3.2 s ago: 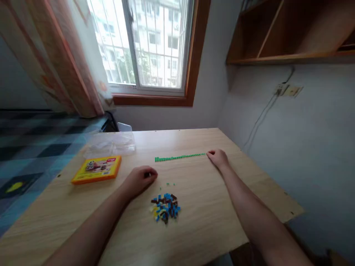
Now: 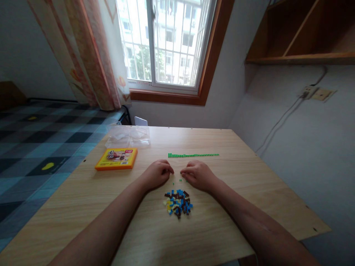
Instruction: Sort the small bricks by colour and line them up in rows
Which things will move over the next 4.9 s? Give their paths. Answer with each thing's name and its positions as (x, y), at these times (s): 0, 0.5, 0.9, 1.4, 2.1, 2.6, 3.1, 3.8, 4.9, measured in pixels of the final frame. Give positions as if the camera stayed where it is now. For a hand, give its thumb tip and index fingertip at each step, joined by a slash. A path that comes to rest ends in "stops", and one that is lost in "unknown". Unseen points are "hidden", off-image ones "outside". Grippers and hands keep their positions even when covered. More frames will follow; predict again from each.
tiny green brick: (180, 173) (216, 159) (221, 154) stops
left hand: (168, 173)/(174, 175) (168, 171)/(172, 173) (167, 169)/(172, 170) (168, 170)/(172, 171) (168, 170)/(172, 172) (168, 172)/(172, 174) (170, 179)/(175, 181) (165, 178)/(172, 180) (172, 187)/(175, 185)
right hand: (184, 175)/(181, 175) (217, 160)/(215, 161) (223, 155)/(220, 154) (220, 154)/(218, 154) (221, 154)/(219, 153) (220, 153)/(216, 152) (190, 176)/(184, 177) (183, 179)/(182, 181) (184, 180)/(181, 182)

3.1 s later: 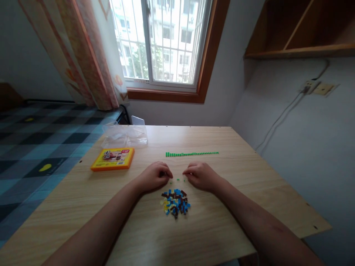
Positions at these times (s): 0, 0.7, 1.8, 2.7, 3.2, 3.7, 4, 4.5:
tiny green brick: (179, 180) (178, 181) (178, 179) (177, 179) (179, 177) (186, 168) (224, 150) (219, 151)
left hand: (167, 178)/(172, 180) (163, 177)/(169, 180) (170, 186)/(173, 185) (169, 183)/(173, 183) (170, 184)/(173, 184) (167, 176)/(170, 177) (169, 173)/(169, 176) (170, 172)/(170, 175)
right hand: (188, 175)/(182, 177) (181, 179)/(179, 180) (182, 179)/(178, 181) (182, 179)/(178, 181) (182, 177)/(180, 179) (189, 168)/(187, 170) (225, 150)/(223, 151) (221, 151)/(220, 151)

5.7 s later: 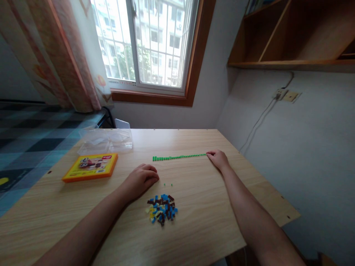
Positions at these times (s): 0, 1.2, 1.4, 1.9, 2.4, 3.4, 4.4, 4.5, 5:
tiny green brick: hidden hidden hidden hidden hidden hidden (160, 182) (160, 182) (168, 177)
right hand: (208, 154)/(206, 154) (179, 172)/(184, 177) (181, 170)/(186, 176) (178, 174)/(186, 179) (178, 175)/(186, 180) (175, 178)/(174, 182) (166, 187)/(160, 180) (166, 187)/(160, 179) (172, 181)/(170, 180)

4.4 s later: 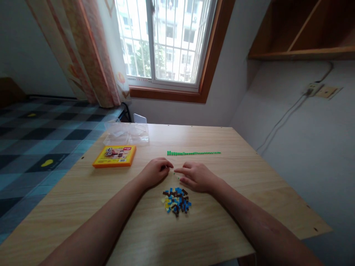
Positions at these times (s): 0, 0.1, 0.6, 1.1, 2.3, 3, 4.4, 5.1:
tiny green brick: (174, 174) (174, 174) (182, 171) (225, 156) (222, 152) stops
tiny green brick: (186, 179) (186, 179) (186, 179) (186, 179) (186, 179) (186, 179) (185, 179) (225, 151)
left hand: (168, 168)/(173, 170) (168, 169)/(173, 170) (168, 168)/(172, 171) (168, 168)/(171, 171) (168, 167)/(170, 171) (168, 168)/(171, 171) (178, 177)/(179, 180) (174, 175)/(173, 177)
right hand: (180, 180)/(175, 173) (180, 180)/(174, 171) (186, 175)/(183, 174) (225, 156)/(225, 160) (224, 153)/(222, 153) (224, 153)/(221, 152) (186, 180)/(184, 182) (225, 152)/(224, 153)

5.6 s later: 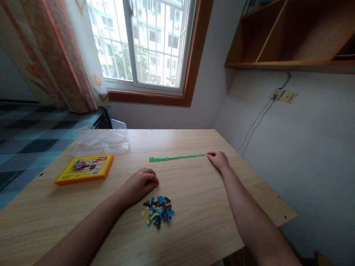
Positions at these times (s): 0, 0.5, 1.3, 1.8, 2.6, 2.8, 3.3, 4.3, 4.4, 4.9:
tiny green brick: hidden hidden hidden (157, 187) (164, 174) (174, 170) (204, 147) (207, 154) stops
left hand: (156, 184)/(157, 187) (157, 184)/(157, 187) (157, 184)/(158, 187) (153, 180)/(154, 182) stops
right hand: (208, 155)/(207, 155) (207, 154)/(207, 154) (208, 152)/(208, 151) (172, 178)/(168, 178) (164, 176)/(164, 177) (176, 171)/(178, 174) (204, 148)/(204, 148) (208, 155)/(207, 154) (208, 155)/(207, 154) (214, 148)/(211, 151)

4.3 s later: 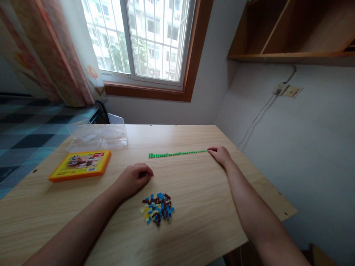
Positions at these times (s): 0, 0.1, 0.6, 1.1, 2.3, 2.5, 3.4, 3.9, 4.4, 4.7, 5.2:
short brown brick: hidden hidden hidden hidden (147, 203) (148, 202) (150, 184) stops
long brown brick: hidden hidden hidden hidden (167, 199) (167, 199) (161, 185) stops
small blue brick: hidden hidden hidden hidden (161, 198) (161, 198) (161, 198) (161, 200) (169, 196) hidden hidden
small blue brick: hidden hidden hidden hidden hidden hidden (152, 199) (152, 200) (141, 204) hidden hidden
left hand: (150, 176)/(151, 178) (149, 176)/(151, 178) (149, 176)/(151, 178) (149, 175)/(151, 174) (146, 202)/(144, 198) (146, 203)/(145, 198) (154, 187)/(147, 185) (151, 198)/(148, 188) (144, 201)/(143, 190) (149, 203)/(145, 193) (150, 200)/(145, 194)
right hand: (209, 151)/(207, 150) (208, 151)/(207, 150) (214, 144)/(212, 147) (219, 141)/(221, 150) (169, 197)/(172, 193) (168, 197)/(172, 193) (162, 189)/(171, 189) (160, 196)/(170, 191) (168, 194)/(172, 193) (165, 203)/(161, 205) (163, 205)/(160, 208)

